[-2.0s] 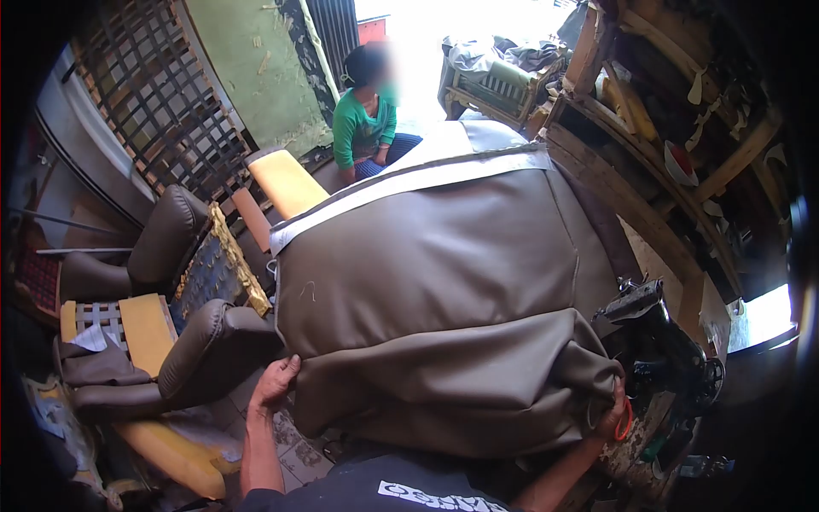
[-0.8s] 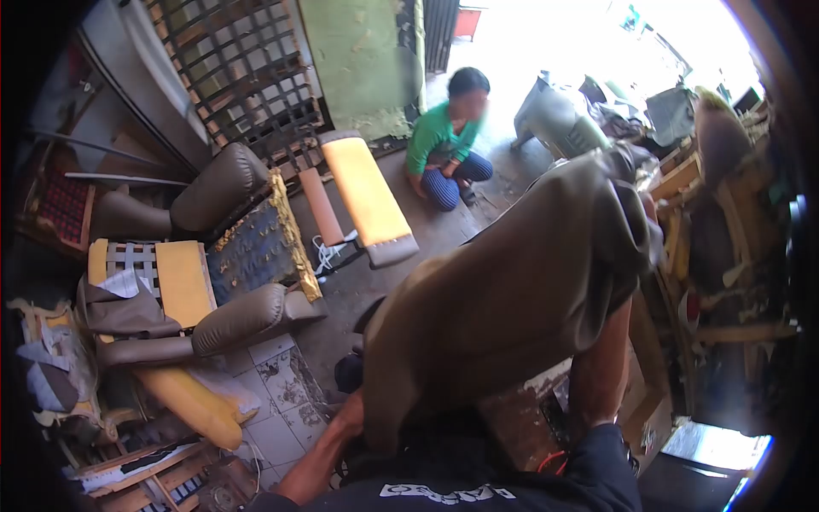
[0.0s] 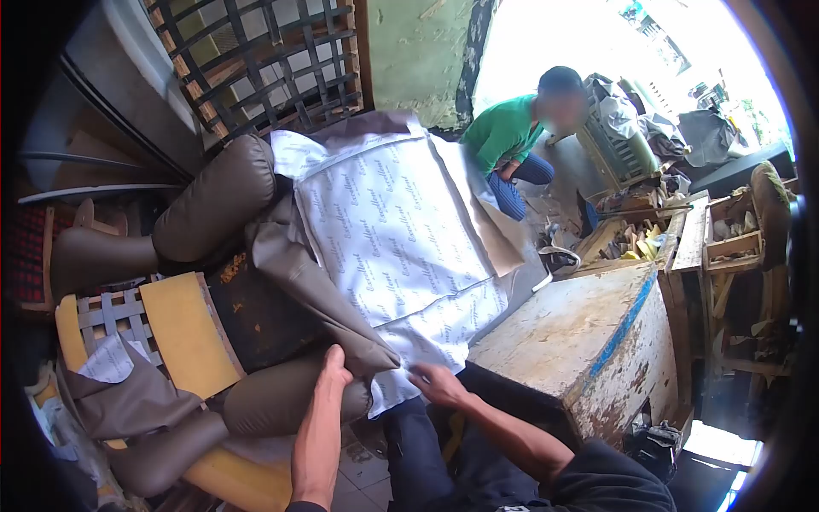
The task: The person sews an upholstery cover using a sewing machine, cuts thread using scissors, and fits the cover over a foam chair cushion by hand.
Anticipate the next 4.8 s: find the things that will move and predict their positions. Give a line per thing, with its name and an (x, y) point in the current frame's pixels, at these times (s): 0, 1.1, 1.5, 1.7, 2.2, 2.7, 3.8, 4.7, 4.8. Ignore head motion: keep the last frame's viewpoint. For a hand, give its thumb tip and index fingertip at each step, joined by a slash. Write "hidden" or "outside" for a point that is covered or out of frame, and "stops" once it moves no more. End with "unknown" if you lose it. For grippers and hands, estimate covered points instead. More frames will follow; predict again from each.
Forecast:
brown leather upholstery cover: (390, 250) (381, 252) (383, 245) (381, 258) (383, 273) (346, 284) (363, 274) (358, 259) (361, 258)
left hand: (343, 340)/(356, 336) (355, 304)/(345, 301) (168, 356)/(169, 352) (185, 378)/(181, 374) (278, 328)/(249, 317) (147, 332)/(145, 335) (143, 327)/(137, 336) (161, 321)/(156, 336) (167, 335)/(161, 349)
right hand: (409, 377)/(411, 371) (450, 253)/(445, 250) (280, 426)/(252, 410) (329, 387)/(317, 378) (457, 299)/(458, 286) (458, 296)/(454, 267) (464, 296)/(454, 270) stops

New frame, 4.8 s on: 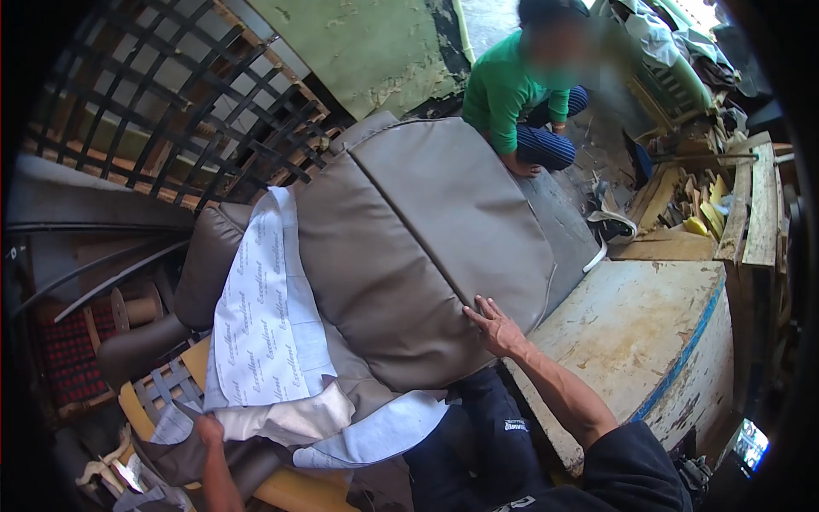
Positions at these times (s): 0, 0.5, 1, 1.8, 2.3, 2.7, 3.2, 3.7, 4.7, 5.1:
brown leather upholstery cover: (377, 282) (402, 274) (380, 276) stops
yellow foam cushion: (305, 493) (305, 493) (305, 493) (305, 493) (305, 493) (290, 484) outside outside outside (205, 465)
left hand: (208, 411)/(207, 421) (293, 469)/(295, 469) outside outside outside (303, 490)/(293, 494) outside unknown
right hand: (483, 335)/(465, 308) (479, 325)/(501, 292) (445, 459)/(446, 452) (403, 460)/(400, 450) (465, 448)/(469, 447) outside/(366, 511) outside outside outside/(306, 492) (242, 508)/(225, 476)

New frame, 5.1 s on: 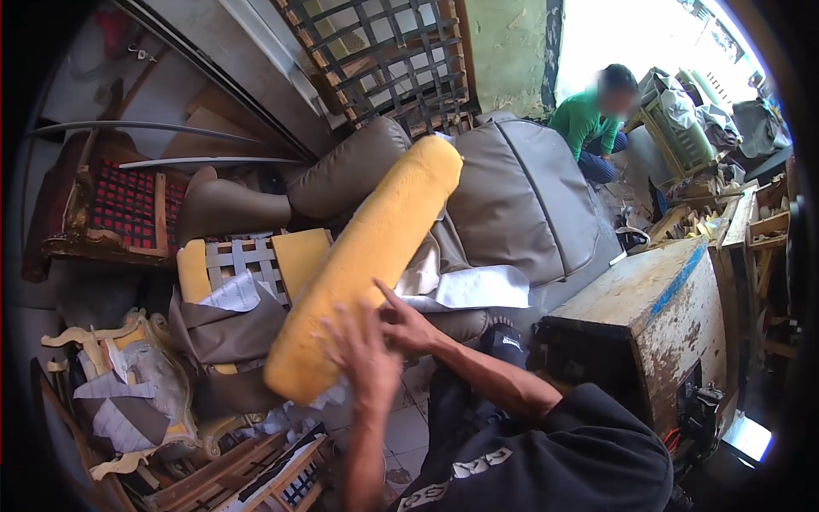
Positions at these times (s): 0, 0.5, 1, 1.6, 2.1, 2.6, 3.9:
brown leather upholstery cover: (505, 211) (479, 220) (502, 221) (500, 213) (493, 226) (467, 248) (467, 248)
yellow foam cushion: (365, 262) (315, 216) (343, 222) (341, 237) (326, 202) (359, 209) (511, 194)
left hand: (396, 346)/(364, 304) (265, 240)/(244, 217) (275, 301)/(260, 275) (282, 315)/(265, 291) (181, 320)/(173, 275) (241, 256)/(235, 212) (424, 236)/(431, 251)
right hand: (378, 326)/(377, 283) (408, 300)/(406, 299) (563, 257)/(567, 258) (466, 242)/(470, 241) (580, 193)/(585, 187) (509, 195)/(509, 186) (541, 147)/(544, 124)

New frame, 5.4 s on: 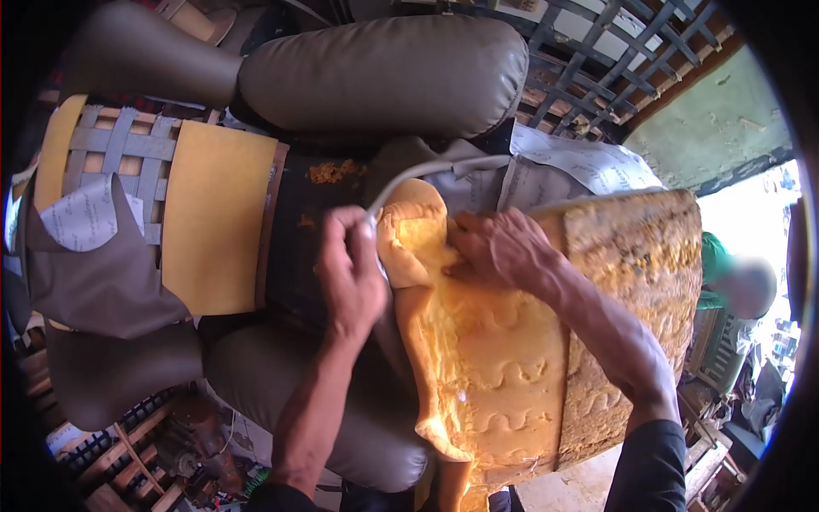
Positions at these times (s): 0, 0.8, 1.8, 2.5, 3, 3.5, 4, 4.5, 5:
brown leather upholstery cover: (442, 179) (441, 203) (454, 202) (498, 243) (459, 239) (419, 250) (458, 239) (457, 249) (442, 221)
yellow foam cushion: (544, 333) (564, 331) (562, 338) (589, 349) (595, 327) (612, 320) (615, 314) (619, 308) (614, 316)
left hand: (364, 228)/(371, 224) (468, 293)/(464, 287) (463, 329)/(457, 328) (408, 307)/(414, 315) (520, 125)/(517, 93) (606, 183)/(592, 175) (521, 193)/(489, 150) (495, 199)/(470, 172) (485, 245)/(471, 232)
right hand: (460, 254)/(456, 233) (458, 207)/(459, 184) (492, 172)/(494, 152) (551, 158)/(550, 138) (514, 173)/(511, 151) (521, 181)/(516, 155) (525, 184)/(527, 160) (528, 202)/(532, 175) (506, 214)/(512, 175)

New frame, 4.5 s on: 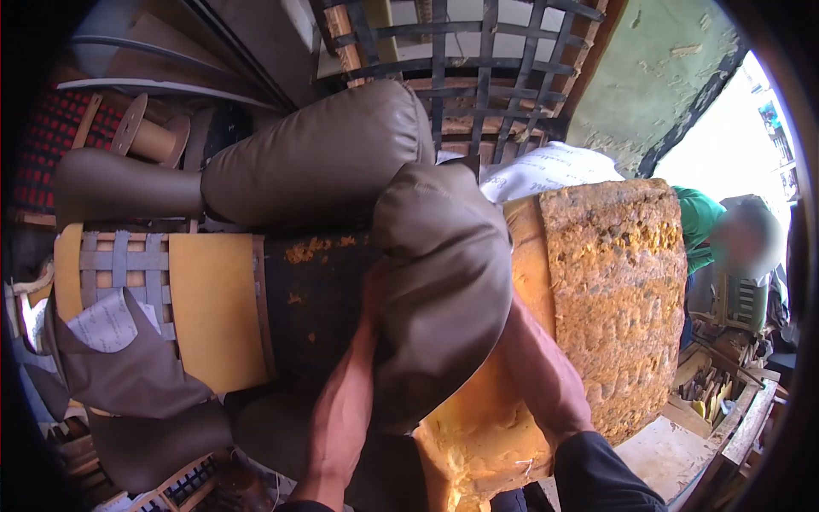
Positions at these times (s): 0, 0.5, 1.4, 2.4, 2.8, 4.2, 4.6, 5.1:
brown leather upholstery cover: (442, 288) (419, 273) (404, 313) outside (363, 469) (354, 450) (368, 387) (369, 380)
yellow foam cushion: (569, 314) (556, 327) (551, 366) hidden outside (481, 500) (469, 460) (469, 450)
left hand: (392, 263)/(381, 240) (406, 299)/(400, 288) (400, 445)/(411, 431) outside outside outside (380, 507)/(366, 503) (383, 492)/(366, 488)
right hand: (447, 245)/(447, 218) (420, 267)/(418, 230) outside unknown

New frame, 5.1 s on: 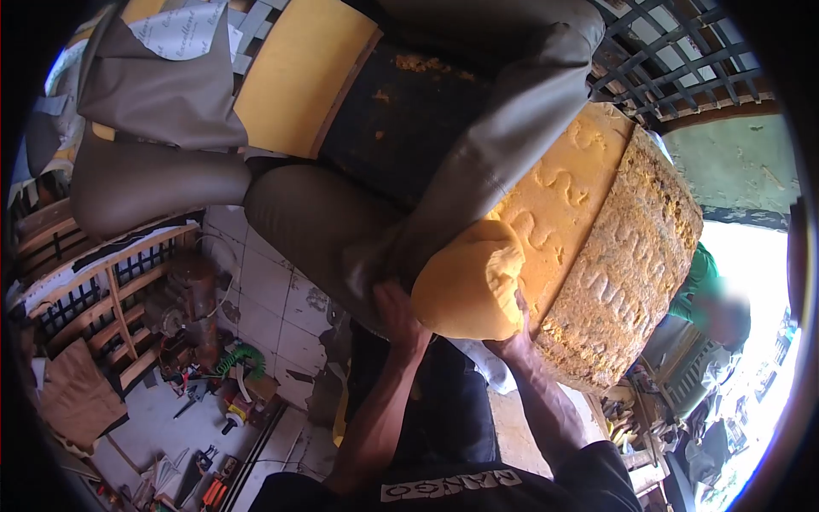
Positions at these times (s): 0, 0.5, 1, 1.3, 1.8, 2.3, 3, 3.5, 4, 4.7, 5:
brown leather upholstery cover: (486, 160) (480, 163) (470, 172) (464, 166) (498, 159) (517, 174) (518, 177) (511, 194) (547, 115) (637, 110) (624, 402)
yellow foam cushion: (576, 243) (572, 246) (585, 245) (585, 238) (593, 228) (604, 232) (601, 234) (597, 249) (641, 262) (565, 327) (384, 393)
left hand: (421, 294)/(412, 281) (418, 304)/(410, 296) (417, 290)/(415, 296) (458, 271)/(456, 264) (449, 233)/(445, 221) (518, 246)/(508, 232) (445, 264)/(409, 231) (426, 194)/(429, 199) (398, 228)/(400, 210) (331, 447)/(411, 346) (384, 511)/(456, 480)
right hand: (470, 312)/(478, 279) (455, 313)/(458, 277) (437, 271)/(435, 262) (439, 266)/(440, 258) (443, 275)/(441, 245) (459, 283)/(458, 267) (493, 215)/(491, 193) (656, 302)/(649, 307) (658, 353)/(642, 331) (539, 291)/(539, 249) (475, 364)/(478, 338)

